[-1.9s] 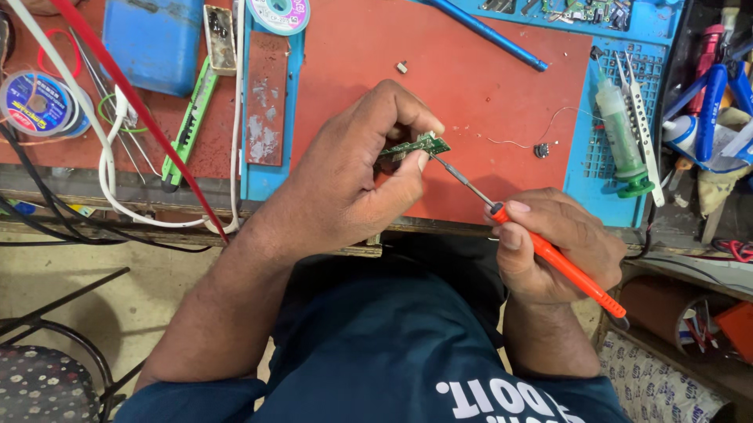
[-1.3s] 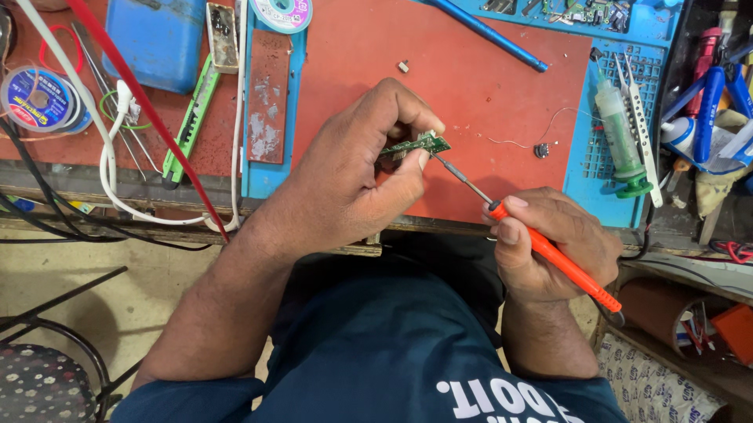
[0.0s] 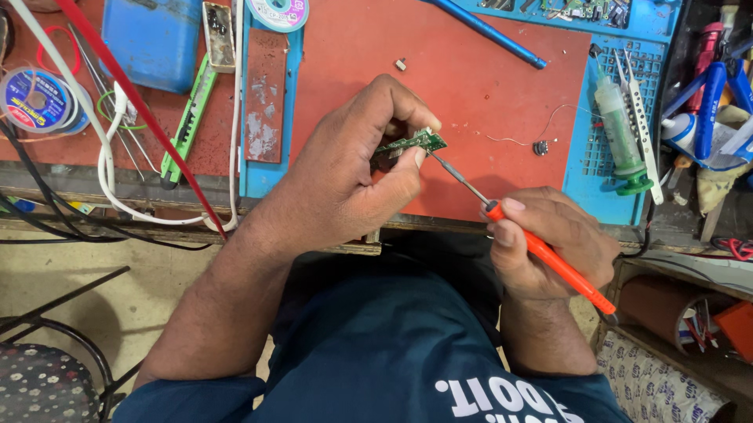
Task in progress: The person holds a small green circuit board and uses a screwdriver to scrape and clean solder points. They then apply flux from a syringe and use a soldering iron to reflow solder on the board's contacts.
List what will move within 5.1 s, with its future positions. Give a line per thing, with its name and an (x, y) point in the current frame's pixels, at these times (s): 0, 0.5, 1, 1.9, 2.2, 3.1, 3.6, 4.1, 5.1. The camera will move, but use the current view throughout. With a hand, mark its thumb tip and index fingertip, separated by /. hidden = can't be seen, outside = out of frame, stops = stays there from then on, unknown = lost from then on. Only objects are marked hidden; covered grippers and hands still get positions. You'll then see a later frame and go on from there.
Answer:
small green circuit board: (412, 143) (411, 143) (410, 141) (408, 139) (409, 139) (457, 165) (505, 202) (521, 220) (451, 239)
orange-handled soldering iron: (527, 239) (521, 238) (517, 238) (512, 238) (512, 238) (551, 205) (605, 197) (603, 217) (553, 235)
left hand: (408, 159)/(421, 134) (407, 158)/(419, 132) (409, 157)/(416, 133) (405, 157)/(413, 131) (404, 156)/(412, 130) (443, 166)/(444, 133) (462, 225)/(467, 170) (480, 215)/(489, 201) (458, 248)/(464, 229)
right hand: (501, 216)/(516, 199) (498, 215)/(511, 199) (494, 213)/(508, 201) (487, 214)/(502, 201) (488, 216)/(503, 204) (466, 232)/(548, 194) (525, 213)/(593, 185) (533, 225)/(593, 205) (479, 247)/(549, 230)

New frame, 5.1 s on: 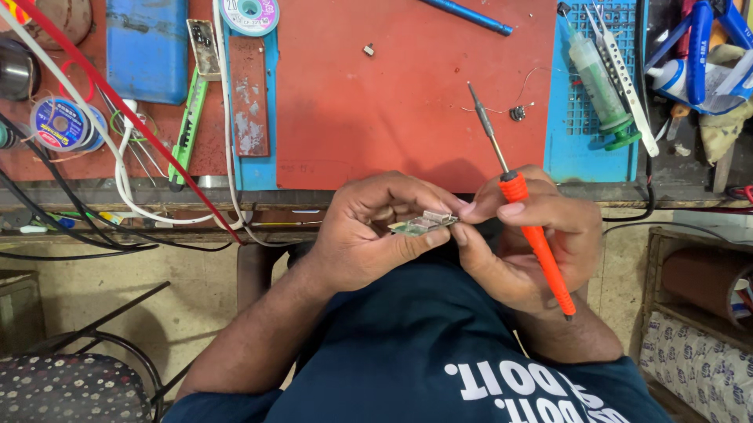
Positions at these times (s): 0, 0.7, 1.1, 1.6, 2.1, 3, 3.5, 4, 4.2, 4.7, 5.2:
small green circuit board: (424, 223) (415, 239) (419, 239) (367, 186) (366, 141) (384, 115) (400, 107) (402, 109) (403, 109) (399, 110) (414, 185)
orange-handled soldering iron: (524, 209) (498, 215) (503, 219) (549, 197) (529, 207) (512, 224) (499, 216) (498, 213) (500, 210) (522, 212) (514, 166)
left hand: (433, 232)/(437, 213) (425, 235)/(431, 225) (428, 232)/(437, 223) (358, 163)/(373, 146) (373, 157)/(372, 137) (381, 156)/(384, 152) (389, 152)/(395, 147) (391, 152)/(394, 147) (391, 152)/(394, 145) (389, 152)/(392, 148) (384, 166)/(403, 154)
right hand: (455, 229)/(514, 204) (442, 248)/(488, 219) (448, 247)/(491, 214) (535, 178)/(545, 160) (512, 183)/(518, 171) (498, 216)/(503, 197) (483, 199)/(487, 184) (478, 197)/(486, 179) (479, 197)/(489, 178) (519, 207)/(516, 184) (471, 216)/(508, 157)

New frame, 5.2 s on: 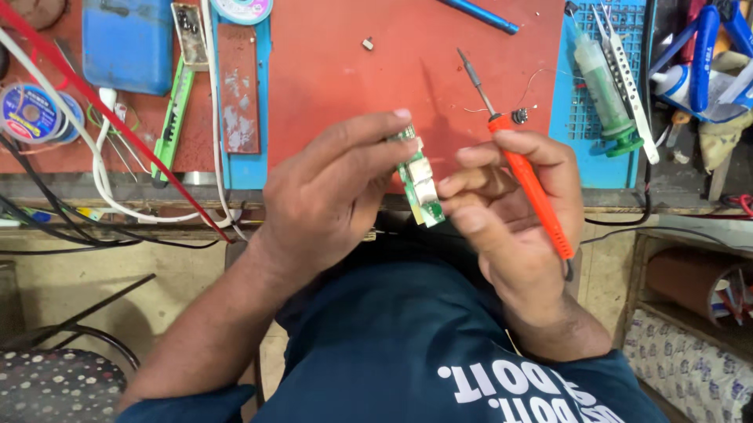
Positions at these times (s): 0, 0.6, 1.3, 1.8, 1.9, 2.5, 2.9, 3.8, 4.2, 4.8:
small green circuit board: (416, 176) (408, 158) (398, 114) (401, 119) (402, 118) (401, 120) (402, 122) (392, 139) stops
orange-handled soldering iron: (518, 160) (495, 180) (570, 177) (518, 207) (516, 208) (512, 206) (515, 205) (555, 205) (531, 190) (524, 186)
left hand: (386, 156)/(407, 143) (401, 168)/(418, 120) (398, 102)/(402, 86) (398, 101)/(403, 82) (398, 100)/(404, 79) (401, 101)/(408, 82) (402, 104)/(410, 83) (397, 109)/(413, 95) (395, 119)/(411, 104) (397, 120)/(412, 105)
right hand: (473, 210)/(511, 151) (429, 201)/(479, 176) (561, 192)/(577, 158) (504, 194)/(514, 177) (503, 196)/(511, 179) (497, 198)/(504, 179) (500, 199)/(506, 179) (537, 197)/(546, 179) (510, 171)/(519, 158) (495, 163)/(509, 155)

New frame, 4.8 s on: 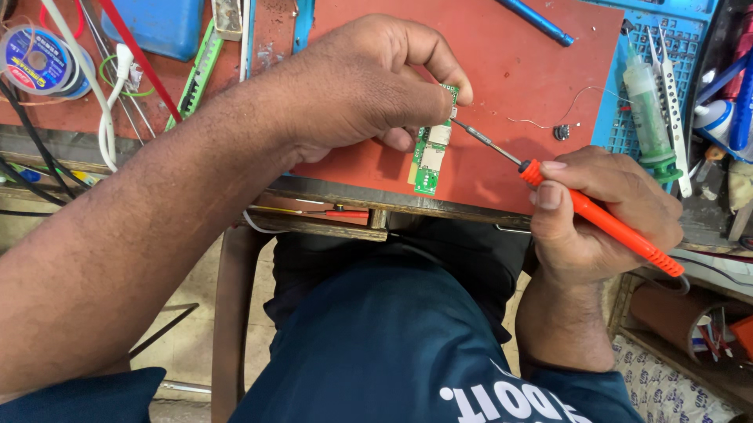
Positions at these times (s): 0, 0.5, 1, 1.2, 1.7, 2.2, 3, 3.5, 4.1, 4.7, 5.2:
small green circuit board: (435, 139) (433, 139) (434, 141) (434, 140) (437, 140) (438, 141) (436, 142) (436, 142) (468, 160) (481, 184) (481, 190)
orange-handled soldering iron: (571, 199) (549, 218) (548, 221) (586, 235) (562, 214) (561, 213) (563, 216) (560, 214) (577, 185) (603, 165) (603, 158)
left hand: (448, 112)/(461, 99) (448, 115)/(463, 99) (449, 117)/(462, 100) (449, 116)/(462, 101) (449, 114)/(462, 99) (448, 118)/(464, 97) (448, 118)/(463, 99) (450, 117)/(465, 100) (461, 135)/(465, 111) (427, 186)/(436, 164) (433, 205)/(457, 188)
right hand: (545, 171)/(555, 165) (524, 180)/(539, 176) (529, 189)/(547, 183) (579, 213)/(587, 196) (549, 189)/(561, 180) (547, 186)/(560, 177) (549, 188)/(559, 182) (545, 188)/(559, 183) (510, 215)/(565, 185) (514, 181)/(582, 154) (513, 181)/(583, 149)

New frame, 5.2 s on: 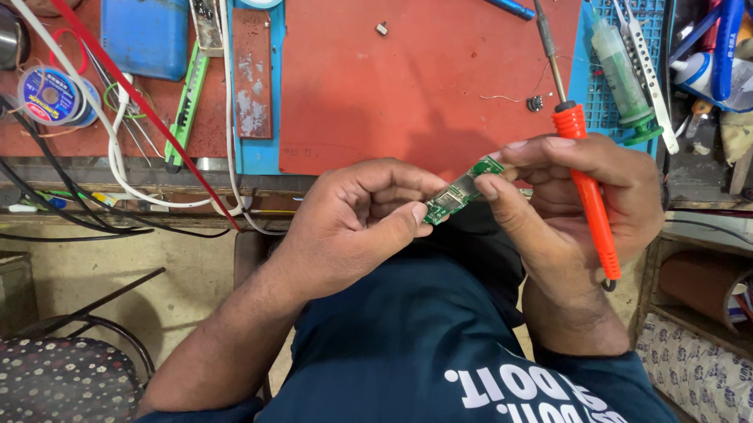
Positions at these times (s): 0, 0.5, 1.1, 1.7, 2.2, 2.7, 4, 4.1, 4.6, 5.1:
small green circuit board: (462, 190) (454, 186) (417, 146) (434, 151) (435, 170) (441, 177) (435, 101) stops
orange-handled soldering iron: (579, 147) (566, 137) (597, 145) (520, 192) (522, 210) (523, 214) (537, 214) stops
left hand: (418, 210)/(441, 190) (420, 209)/(434, 197) (401, 174)/(411, 166) (417, 188)/(429, 167) (422, 205)/(437, 190) (430, 210)/(445, 192) (410, 127)/(416, 120) stops
right hand: (493, 179)/(558, 140) (488, 172)/(546, 124) (647, 171)/(605, 125) (454, 204)/(498, 173) (459, 215)/(495, 190) (461, 224)/(503, 201) (519, 190)/(533, 182) (518, 189)/(532, 182) (518, 190)/(530, 185) (522, 189)/(535, 182)

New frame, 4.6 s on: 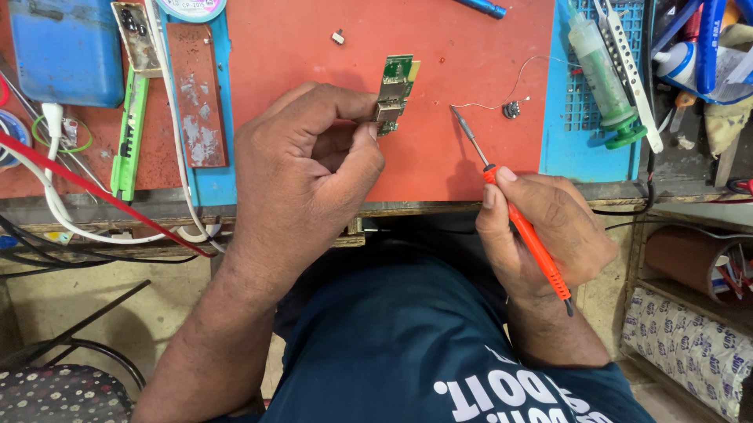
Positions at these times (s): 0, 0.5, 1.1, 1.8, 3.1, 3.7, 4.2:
orange-handled soldering iron: (513, 207) (517, 207) (516, 208) (515, 191) (509, 189) (661, 207) (744, 172)
flux syringe with green plunger: (601, 76) (601, 76) (601, 76) (601, 76) (601, 76) (601, 76) (639, 114)
right hand: (494, 180)/(506, 175) (499, 179)/(512, 171) (496, 184)/(510, 176) (485, 169)/(492, 152) (476, 167)/(485, 151) (573, 145)/(605, 132) (644, 151)/(721, 149)

